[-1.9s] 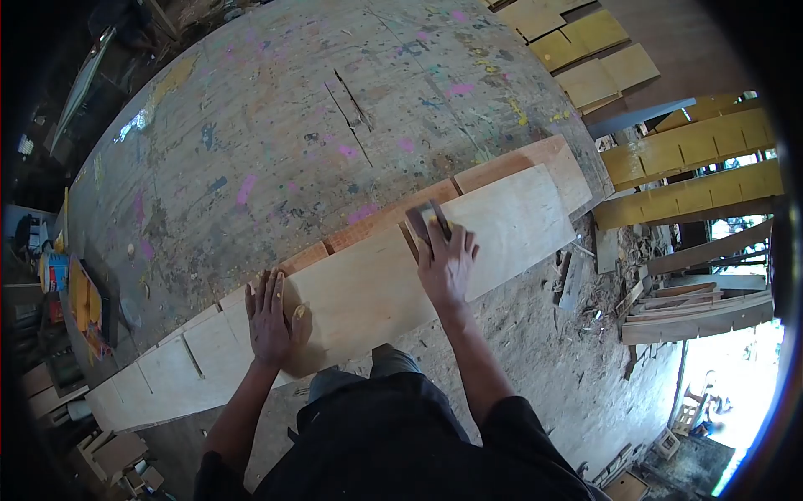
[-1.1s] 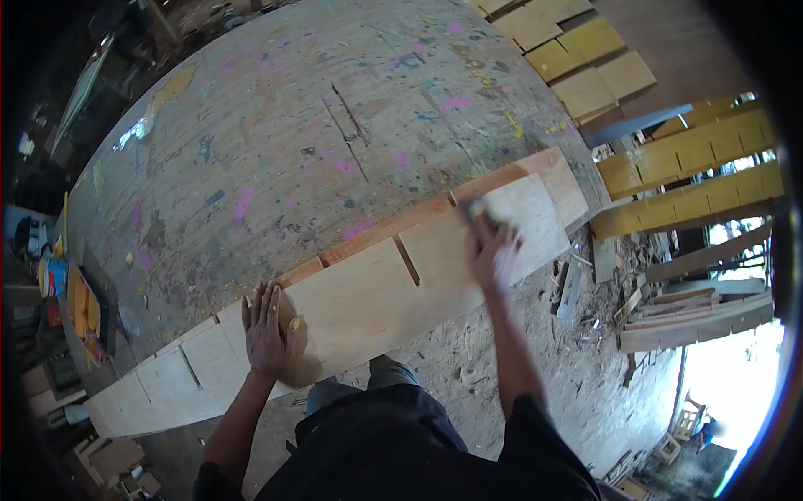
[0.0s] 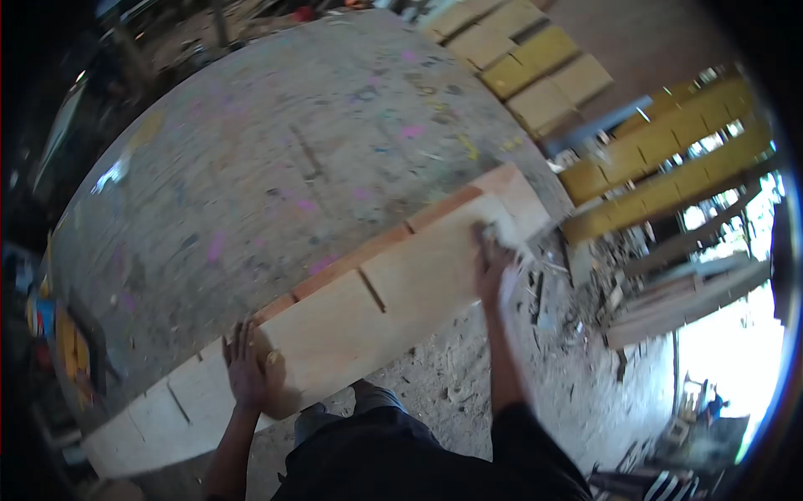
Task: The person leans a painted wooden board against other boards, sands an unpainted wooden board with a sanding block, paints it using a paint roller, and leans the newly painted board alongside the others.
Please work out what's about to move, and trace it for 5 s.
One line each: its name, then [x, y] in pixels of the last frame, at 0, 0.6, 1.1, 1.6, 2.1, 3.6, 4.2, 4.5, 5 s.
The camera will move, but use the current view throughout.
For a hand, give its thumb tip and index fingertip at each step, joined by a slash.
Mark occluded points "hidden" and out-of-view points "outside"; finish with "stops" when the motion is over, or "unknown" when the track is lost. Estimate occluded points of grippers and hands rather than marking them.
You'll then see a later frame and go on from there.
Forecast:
sanding block: [487, 239] [308, 337] [201, 411] [205, 432] [231, 390] [209, 365] [145, 420] [134, 415] [162, 415]
left hand: [272, 356]/[254, 329] [197, 414]/[168, 400] [142, 437]/[121, 427] [142, 436]/[120, 427] [142, 435]/[121, 427] [141, 437]/[121, 429] [110, 455]/[96, 448] stops
right hand: [471, 264]/[482, 243] [322, 364]/[315, 346] [219, 435]/[207, 421] [230, 418]/[213, 411] [238, 405]/[232, 388] [222, 386]/[212, 370] [159, 444]/[152, 433] [146, 434]/[138, 423] [169, 428]/[163, 417]

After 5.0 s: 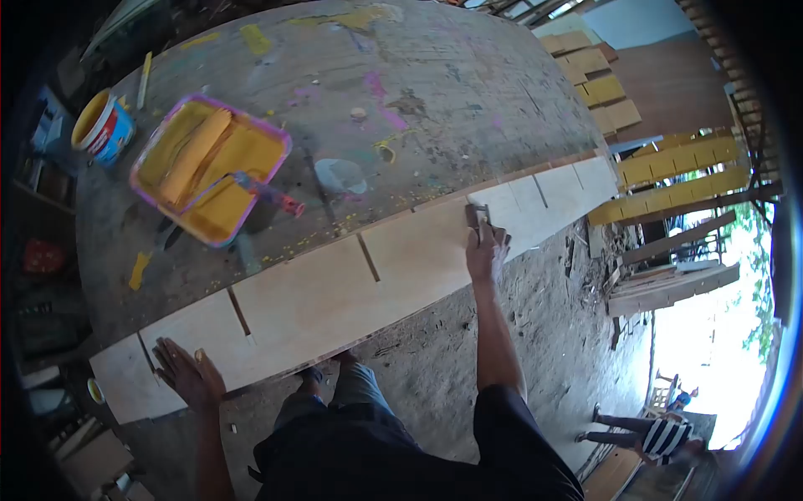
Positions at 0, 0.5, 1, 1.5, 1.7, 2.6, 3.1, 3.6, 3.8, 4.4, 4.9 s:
sanding block: [479, 218] [522, 215] [457, 232] [318, 303] [166, 385] [142, 402] [124, 404] [102, 363] [126, 355] [91, 338] [109, 374]
long slotted wooden board: [383, 276] [383, 276] [383, 276] [383, 276] [273, 315] [243, 311] [237, 310] [248, 298] [254, 294] [248, 284] [235, 302]
left hand: [195, 353]/[166, 341] [197, 354]/[168, 340] [196, 356]/[160, 343] [115, 394]/[97, 393] [112, 398]/[108, 397] [102, 415]/[112, 402] [100, 422]/[109, 400] [110, 413]/[112, 397] [113, 411]/[113, 396] [112, 411]/[116, 396] [101, 425]/[108, 397]
right hand: [466, 241]/[469, 224] [510, 225]/[513, 213] [428, 252]/[440, 235] [291, 327]/[298, 314] [167, 404]/[151, 388] [142, 423]/[128, 414] [124, 422]/[111, 416] [104, 389]/[94, 380] [117, 383]/[106, 373] [90, 370]/[83, 359] [111, 402]/[99, 394]

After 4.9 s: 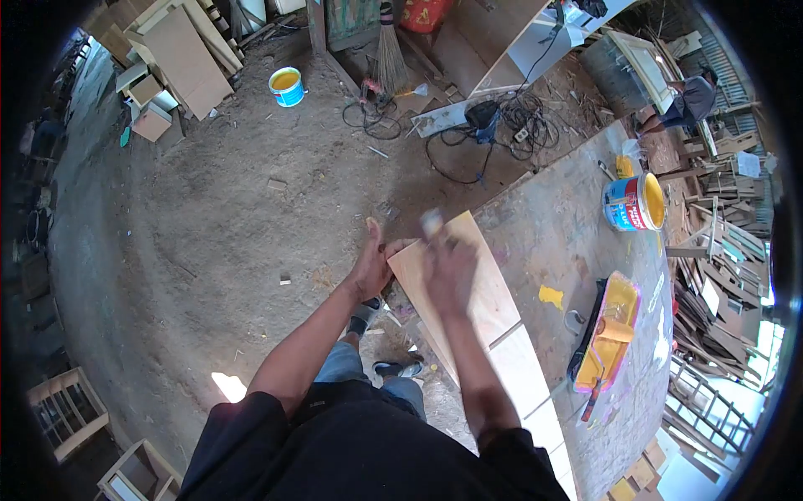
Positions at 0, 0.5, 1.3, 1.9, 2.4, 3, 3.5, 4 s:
sanding block: [435, 229] [404, 253] [485, 221] [529, 415] [555, 464] [555, 317] stops
paint roller: [607, 347] [607, 347] [607, 347] [607, 347] [607, 347] [607, 347] [622, 326] [602, 385]
long slotted wooden board: [519, 380] [517, 379] [522, 396] [517, 408] [521, 414] [529, 429] stops
left hand: [374, 219]/[422, 242] [360, 220]/[420, 245] [370, 224]/[415, 248] [421, 254]/[431, 257] [409, 251]/[406, 260] [457, 324]/[447, 289] [458, 326]/[446, 288] [451, 321]/[441, 284]
right hand: [426, 259]/[432, 234] [421, 265]/[424, 244] [470, 248]/[477, 235] [514, 423]/[524, 419] [546, 459]/[555, 459] [596, 395]/[615, 392] [610, 386]/[617, 379] [594, 440]/[605, 427]

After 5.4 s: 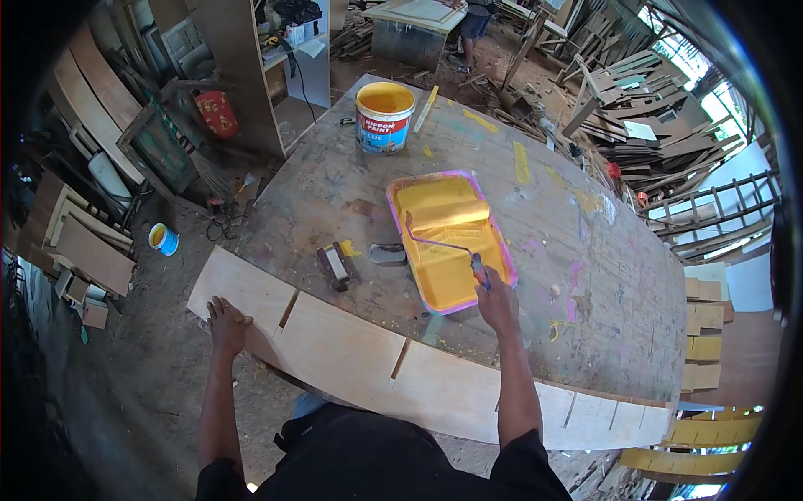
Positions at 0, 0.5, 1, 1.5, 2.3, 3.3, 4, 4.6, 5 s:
paint roller: [449, 229] [445, 219] [441, 214] [444, 218] [443, 220] [444, 224] [448, 239] [447, 229] [448, 227]
metal putty scraper: [388, 254] [388, 254] [388, 254] [388, 254] [374, 250] [159, 375] [204, 344] [215, 350] [213, 356]
left hand: [249, 321]/[220, 298] [247, 321]/[220, 297] [249, 325]/[222, 301] [249, 324]/[223, 300] [365, 255]/[361, 253] [166, 381]/[162, 378] [209, 352]/[205, 343] [214, 361]/[211, 348] [212, 369]/[215, 359]
right hand: [482, 291]/[489, 271] [480, 281]/[486, 263] [479, 276]/[482, 256] [482, 272]/[482, 250] [475, 280]/[478, 258] [476, 280]/[478, 256] [477, 292]/[481, 270] [483, 288]/[486, 264] [480, 286]/[484, 264]

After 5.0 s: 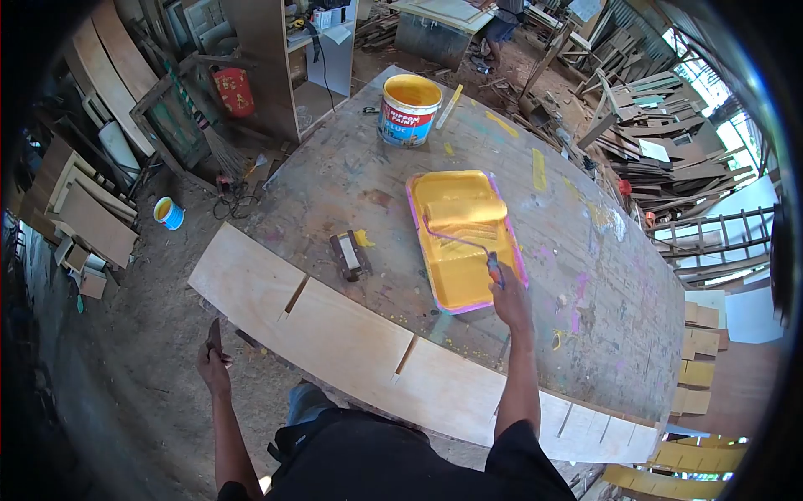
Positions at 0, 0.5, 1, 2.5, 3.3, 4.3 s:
paint roller: [465, 227] [464, 239] [444, 306] [225, 290] [345, 361] [528, 430]
metal putty scraper: [213, 337] [202, 334] [174, 288] [204, 397] [295, 436] [392, 477]
left hand: [211, 350]/[214, 340] [207, 342]/[207, 337] [191, 292]/[186, 287] [212, 406]/[217, 397] [296, 443]/[304, 439] [396, 483]/[396, 476]
right hand: [494, 289]/[499, 268] [491, 298]/[497, 275] [488, 381]/[491, 359] [289, 322]/[280, 299] [421, 389]/[414, 370] [577, 439]/[574, 428]

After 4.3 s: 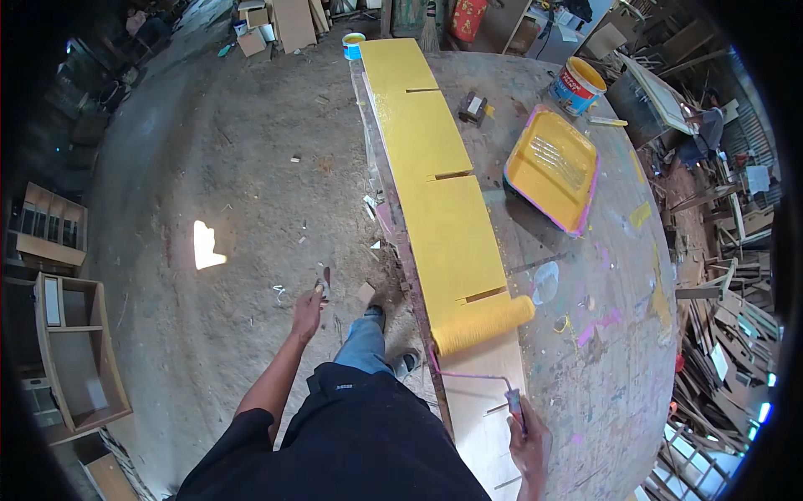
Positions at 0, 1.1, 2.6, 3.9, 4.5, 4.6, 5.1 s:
paint roller: [483, 341] [488, 379] outside outside outside outside outside
metal putty scraper: [324, 282] [355, 362] [401, 475] outside outside stops
left hand: [320, 288]/[325, 292] [353, 372]/[355, 371] [398, 483]/[399, 476] outside outside outside outside
right hand: [511, 414]/[523, 390] [503, 446]/[514, 426] outside outside outside outside outside

